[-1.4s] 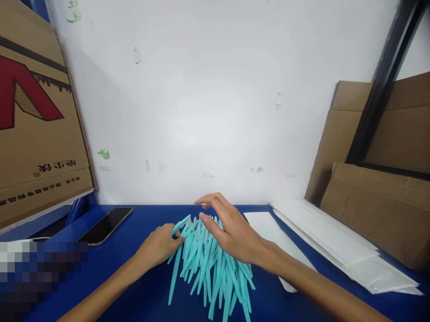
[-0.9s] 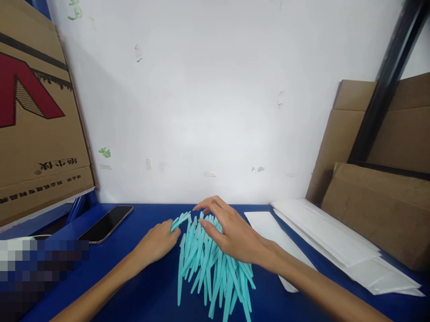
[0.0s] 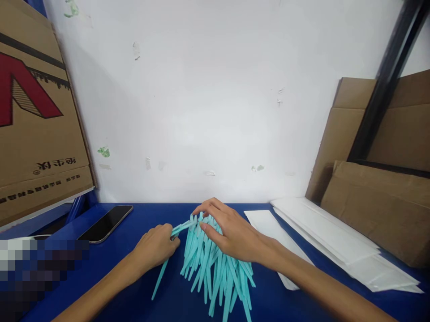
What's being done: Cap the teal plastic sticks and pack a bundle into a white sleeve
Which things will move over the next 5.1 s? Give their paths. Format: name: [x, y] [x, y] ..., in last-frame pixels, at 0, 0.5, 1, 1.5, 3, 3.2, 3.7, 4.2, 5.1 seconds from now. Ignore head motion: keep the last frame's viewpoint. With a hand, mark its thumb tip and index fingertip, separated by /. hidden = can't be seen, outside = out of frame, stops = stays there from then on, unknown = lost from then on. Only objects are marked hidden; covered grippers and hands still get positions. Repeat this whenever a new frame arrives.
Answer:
bundle of teal plastic sticks: [179, 229] [184, 225] [185, 225] [178, 227] [187, 218] [181, 218] [179, 222] [181, 227] [173, 230]
left hand: [175, 235]/[170, 241] [190, 228]/[183, 232] [192, 234]/[185, 233] [170, 238]/[167, 238] [196, 223]/[195, 227] [195, 217]/[182, 231] [197, 224]/[184, 235] [200, 228]/[187, 241] [191, 219]/[179, 241]
right hand: [205, 226]/[193, 216] [205, 229]/[191, 218] [204, 233]/[189, 225] [206, 233]/[193, 227] [201, 225]/[193, 195] [202, 223]/[197, 189] [191, 237]/[185, 193] [188, 243]/[174, 203] [243, 195]/[241, 191]

